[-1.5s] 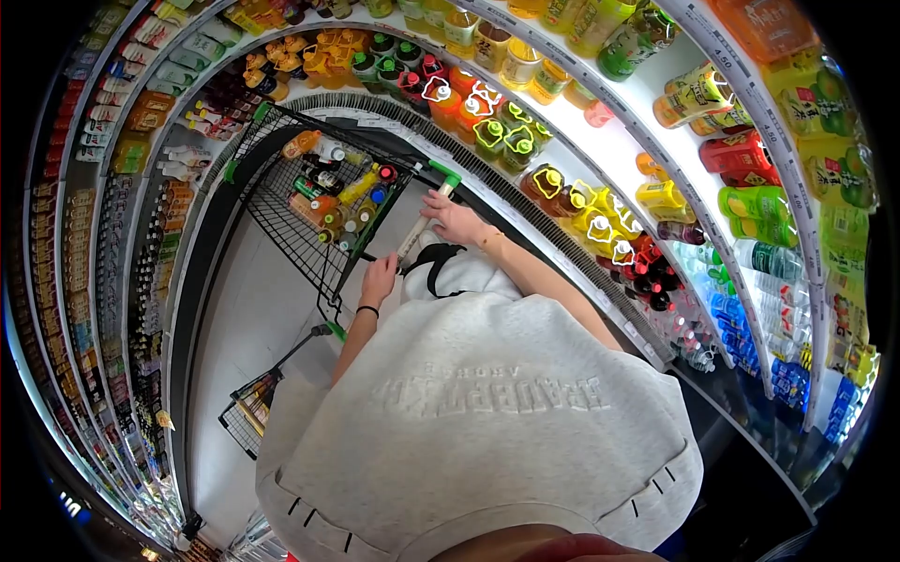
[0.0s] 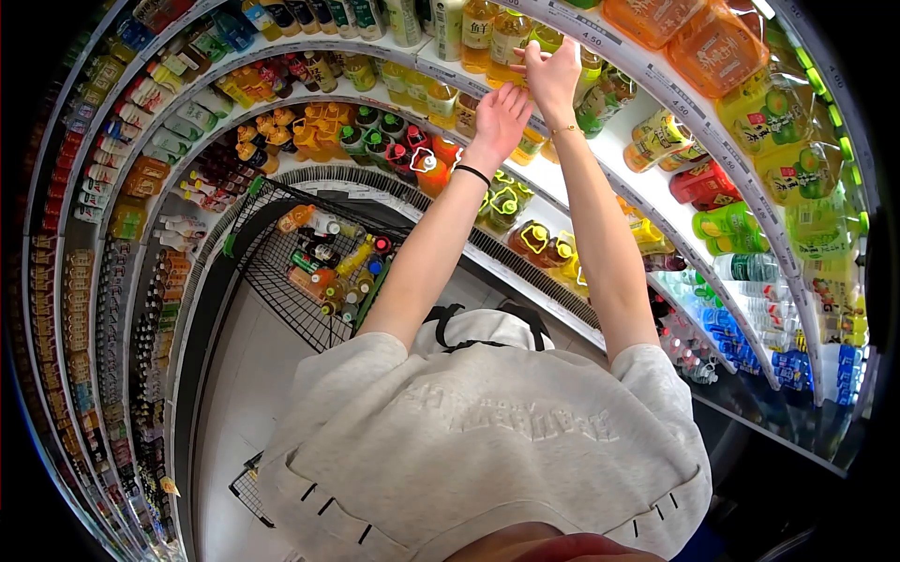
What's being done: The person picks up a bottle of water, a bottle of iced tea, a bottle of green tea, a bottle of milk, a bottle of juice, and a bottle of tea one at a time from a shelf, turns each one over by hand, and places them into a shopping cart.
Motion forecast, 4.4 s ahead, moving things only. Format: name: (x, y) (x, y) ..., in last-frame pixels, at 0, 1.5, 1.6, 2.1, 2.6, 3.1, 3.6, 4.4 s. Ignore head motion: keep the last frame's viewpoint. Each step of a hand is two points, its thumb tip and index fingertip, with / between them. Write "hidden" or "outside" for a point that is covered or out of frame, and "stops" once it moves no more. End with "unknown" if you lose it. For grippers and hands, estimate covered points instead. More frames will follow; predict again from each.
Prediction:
yellow-green drink bottle with white cap: (548, 46) (498, 153) (481, 173) (459, 218) (462, 244) (460, 246) (455, 252) (454, 257)
left hand: (496, 90)/(512, 82) (435, 204)/(464, 197) (424, 222)/(454, 213) (413, 286)/(439, 270) (473, 329)/(446, 311) (447, 337)/(466, 310) (452, 345)/(450, 319) (432, 338)/(446, 305)
right hand: (531, 41)/(549, 37) (480, 141)/(496, 121) (467, 162)/(475, 141) (454, 178)/(443, 174) (440, 188)/(418, 189) (427, 188)/(396, 193) (425, 193)/(394, 198) (417, 209)/(392, 209)

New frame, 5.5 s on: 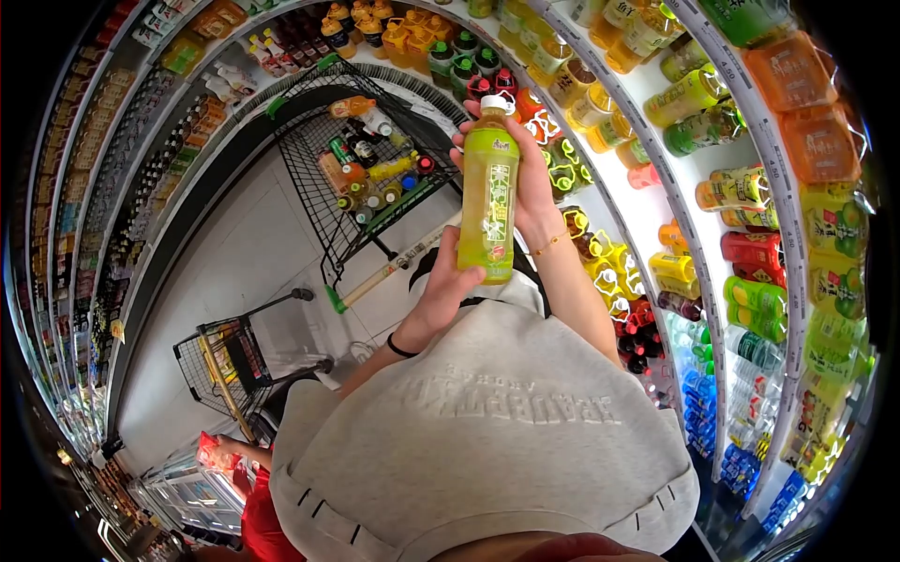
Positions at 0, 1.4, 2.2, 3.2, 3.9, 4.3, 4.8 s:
yellow-green drink bottle with white cap: (489, 197) (463, 180) (374, 179) (348, 149) (374, 128) (380, 129) (374, 125)
left hand: (480, 263)/(481, 231) (470, 222)/(434, 198) (422, 241)/(393, 223) (366, 171)/(372, 172) (374, 153)/(386, 149) (379, 156)/(389, 149) (389, 161)/(388, 163)
right hand: (510, 115)/(470, 106) (468, 198)/(451, 140) (413, 139)/(412, 141) (366, 169)/(369, 161) (377, 148)/(380, 141) (379, 149)/(380, 142) (385, 147)/(385, 137)

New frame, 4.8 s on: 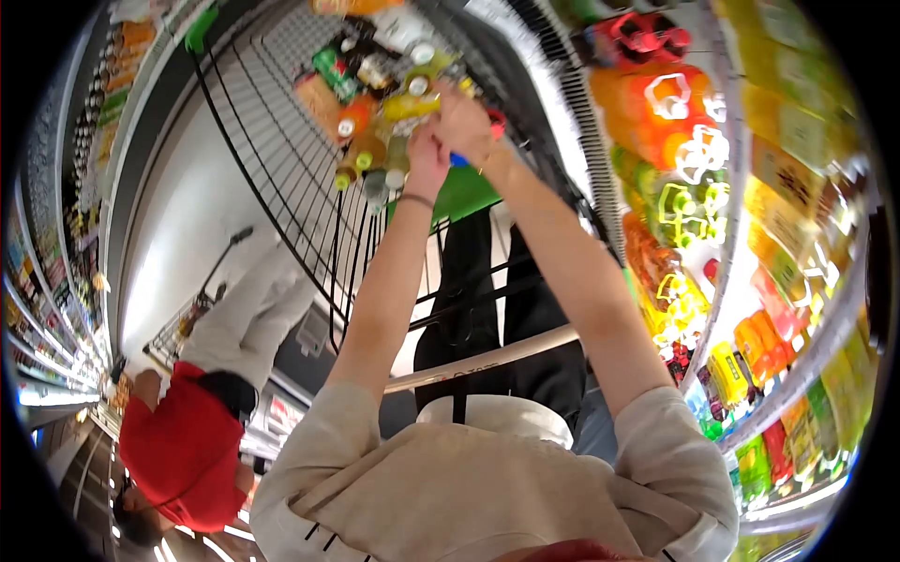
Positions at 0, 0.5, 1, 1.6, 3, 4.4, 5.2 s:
black wire shopping cart: (394, 140) (394, 140) (384, 141) (374, 124) (345, 108) (304, 80) (307, 113)
left hand: (432, 118)/(431, 122) (397, 217)/(418, 241) (399, 373)/(403, 375) (399, 363)/(402, 349) (387, 337)/(380, 331) (357, 292)/(356, 283) (477, 296)/(453, 283)
right hand: (435, 114)/(434, 87) (485, 269)/(483, 244) (542, 366)/(558, 358) (527, 347)/(535, 340) (525, 306)/(534, 295) (487, 242)/(500, 242) (608, 350)/(593, 345)

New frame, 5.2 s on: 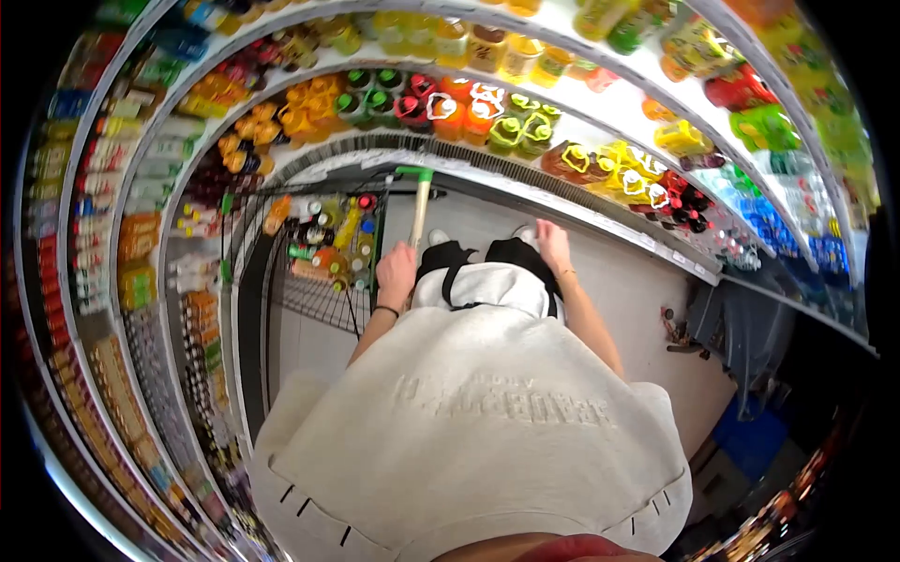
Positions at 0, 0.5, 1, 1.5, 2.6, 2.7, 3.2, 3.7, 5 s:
large green tea bottle with green cap: (339, 264) (339, 264) (339, 264) (339, 264) (324, 258) (320, 258) (299, 261) (292, 215) (461, 159)
left hand: (411, 248)/(404, 254) (379, 287)/(376, 293) (358, 301)/(358, 302) (341, 277)/(331, 274) (337, 264)/(327, 263) (333, 266)/(323, 266) (298, 274)/(294, 272) (259, 196)/(272, 194) (440, 97)/(478, 107)
right hand: (539, 220)/(538, 230) (551, 255)/(560, 262) (549, 253)/(554, 257) (534, 242)/(544, 248) (511, 247)/(523, 249) (511, 247)/(522, 248) (465, 223)/(480, 226) (368, 183)/(357, 187) (475, 186)/(450, 183)

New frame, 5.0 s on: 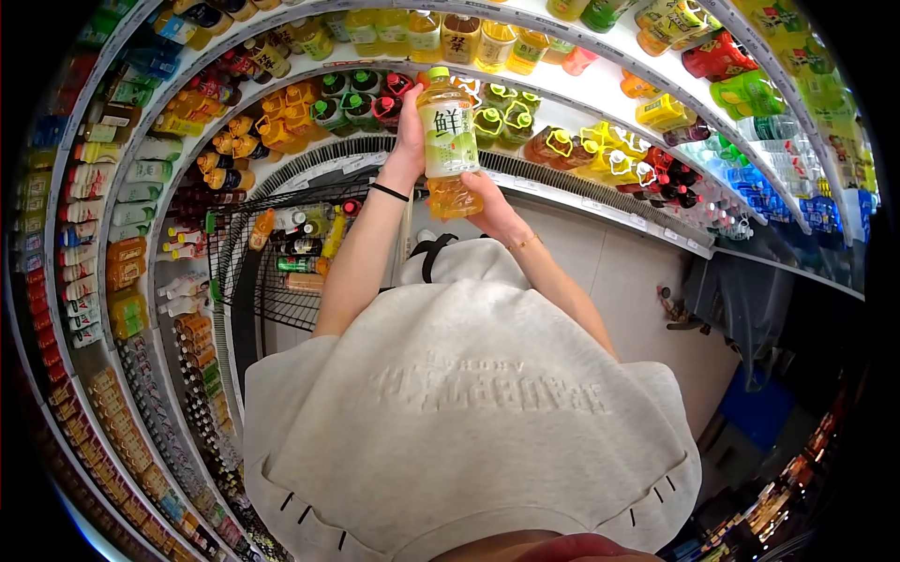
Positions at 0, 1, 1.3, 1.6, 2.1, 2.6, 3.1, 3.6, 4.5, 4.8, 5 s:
large green tea bottle with green cap: (449, 145) (501, 143) (503, 141) (513, 142) (578, 139) (590, 111) (570, 70) (565, 57) (558, 63) stops
left hand: (420, 86)/(459, 93) (486, 80)/(520, 96) (490, 80)/(525, 95) (498, 82)/(521, 97) (579, 157)/(574, 115) (601, 129)/(576, 90) (575, 79)/(552, 56) (571, 83)/(552, 58) (493, 151)/(501, 151) (407, 220)/(407, 212) (390, 263)/(386, 261)
right hand: (465, 173)/(438, 174) (496, 180)/(500, 147) (497, 181)/(502, 145) (498, 180)/(514, 145) (554, 154)/(564, 131) (579, 116)/(593, 99) (565, 75)/(571, 60) (556, 68)/(571, 58) (528, 142)/(529, 157) (439, 191)/(439, 185) (416, 220)/(416, 214)

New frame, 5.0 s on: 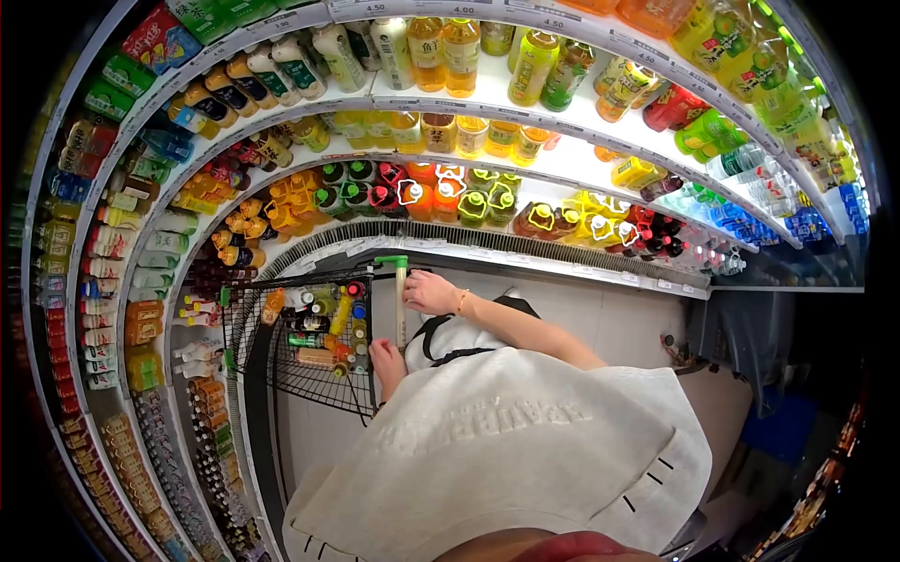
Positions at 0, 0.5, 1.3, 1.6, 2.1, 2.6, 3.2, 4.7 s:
black wire shopping cart: (309, 337) (310, 340) (310, 344) (306, 344) (298, 351) (283, 360) (277, 352) (202, 307)
left hand: (388, 344)/(385, 342) (405, 374)/(397, 369) (413, 384)/(398, 376) (403, 383)/(396, 377) (394, 381)/(390, 380) (377, 381)/(376, 380) (368, 385)/(365, 389) (266, 114)/(279, 106)
right hand: (407, 306)/(408, 301) (403, 312)/(397, 298) (400, 340)/(395, 321) (397, 342)/(392, 322) (386, 340)/(382, 322) (368, 343)/(363, 326) (355, 343)/(350, 330) (251, 94)/(258, 67)

